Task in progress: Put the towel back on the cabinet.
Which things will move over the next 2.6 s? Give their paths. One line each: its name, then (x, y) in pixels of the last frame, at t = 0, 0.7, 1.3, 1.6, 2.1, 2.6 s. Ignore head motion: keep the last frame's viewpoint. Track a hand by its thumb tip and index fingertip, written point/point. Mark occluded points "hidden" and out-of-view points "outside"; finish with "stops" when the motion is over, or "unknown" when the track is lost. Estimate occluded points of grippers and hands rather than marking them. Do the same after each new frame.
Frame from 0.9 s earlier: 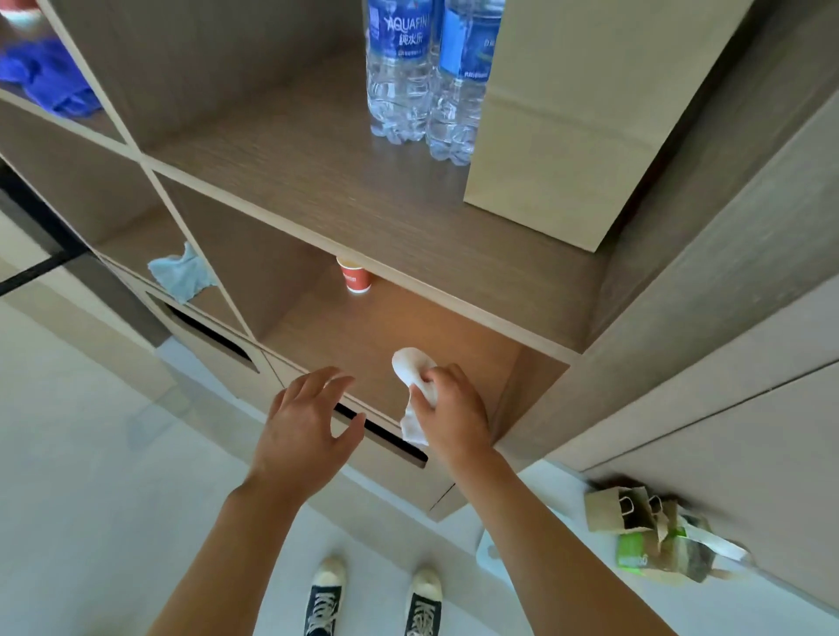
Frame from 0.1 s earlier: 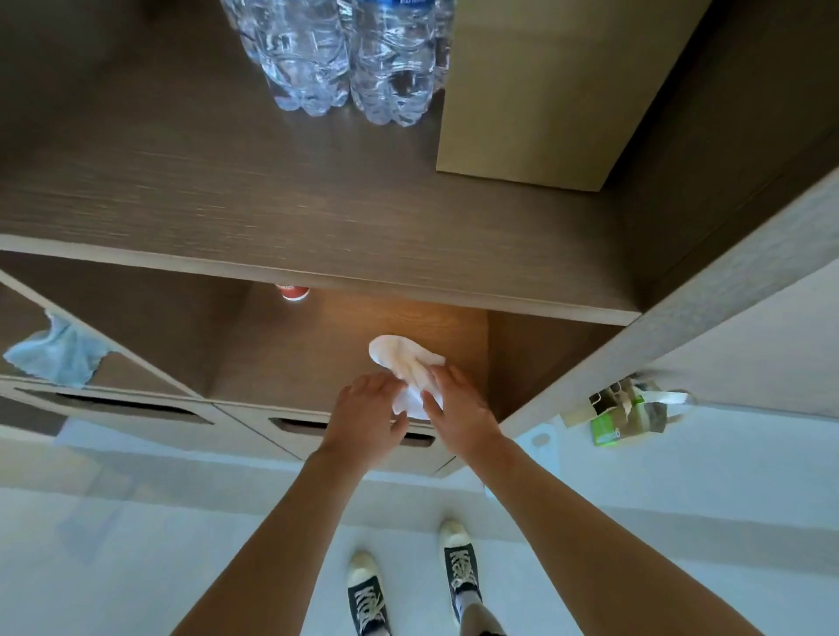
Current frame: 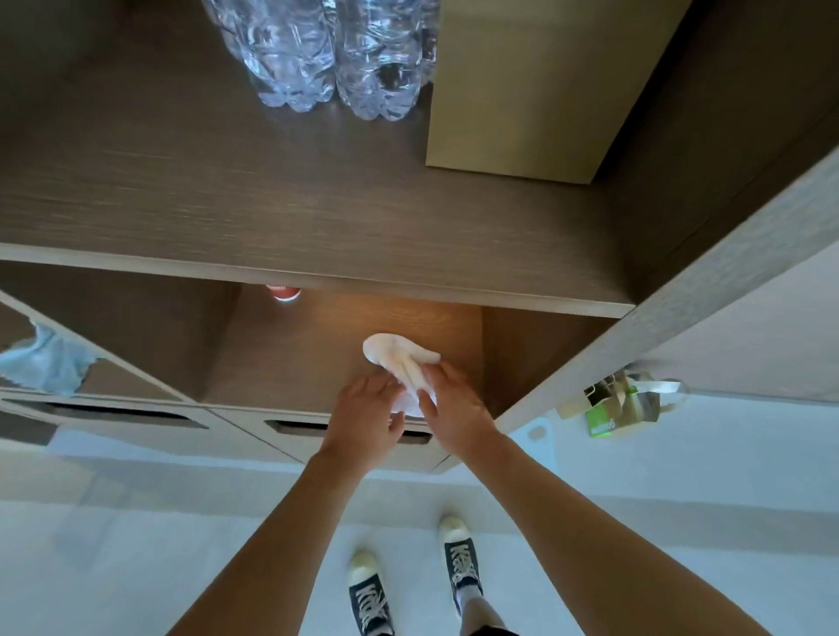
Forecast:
white towel: (406, 370) (405, 374) (420, 370) (426, 350) (401, 377) (415, 333)
left hand: (394, 423)/(400, 399) (372, 416)/(366, 410) (402, 410)/(402, 386) (427, 382)/(419, 347) (378, 407)/(384, 380) (393, 357)/(405, 325)
right hand: (424, 385)/(426, 355) (442, 362)/(432, 337) (436, 389)/(434, 353) (439, 379)/(444, 335) (414, 404)/(419, 377) (441, 359)/(441, 317)

